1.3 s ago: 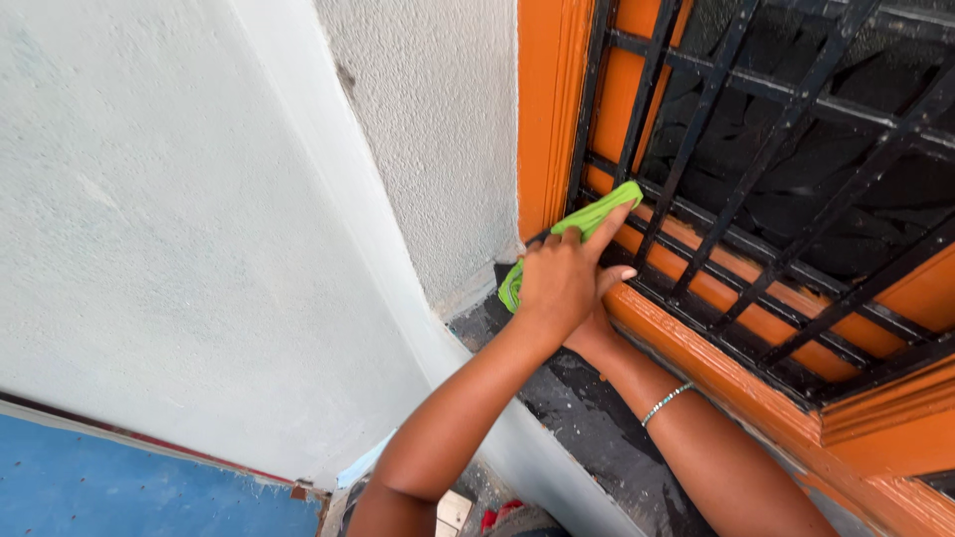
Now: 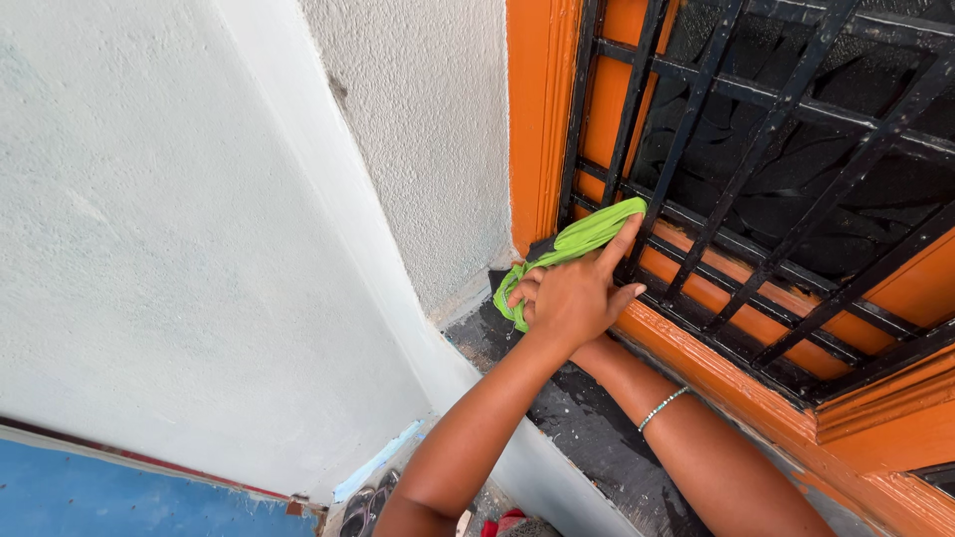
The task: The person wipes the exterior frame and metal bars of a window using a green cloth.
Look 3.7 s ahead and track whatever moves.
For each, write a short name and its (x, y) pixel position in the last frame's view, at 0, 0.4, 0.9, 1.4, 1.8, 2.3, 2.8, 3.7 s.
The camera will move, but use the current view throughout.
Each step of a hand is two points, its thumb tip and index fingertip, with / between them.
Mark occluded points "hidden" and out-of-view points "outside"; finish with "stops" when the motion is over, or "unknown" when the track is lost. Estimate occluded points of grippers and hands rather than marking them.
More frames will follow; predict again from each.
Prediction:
green cloth: (573, 246) (579, 249) (572, 242) (541, 246) (576, 225) (557, 248) (558, 258) (541, 242)
left hand: (638, 292)/(631, 211) (654, 289)/(630, 210) (650, 283)/(627, 206) (614, 275)/(575, 205) (622, 258)/(617, 202) (617, 296)/(589, 208) (609, 296)/(603, 234) (604, 273)/(577, 205)
right hand: (528, 301)/(515, 302) (530, 303)/(519, 302) (529, 301)/(519, 303) (522, 302)/(516, 299) (532, 307)/(531, 297) (514, 313)/(511, 303) (515, 319)/(508, 305) (513, 309)/(507, 307)

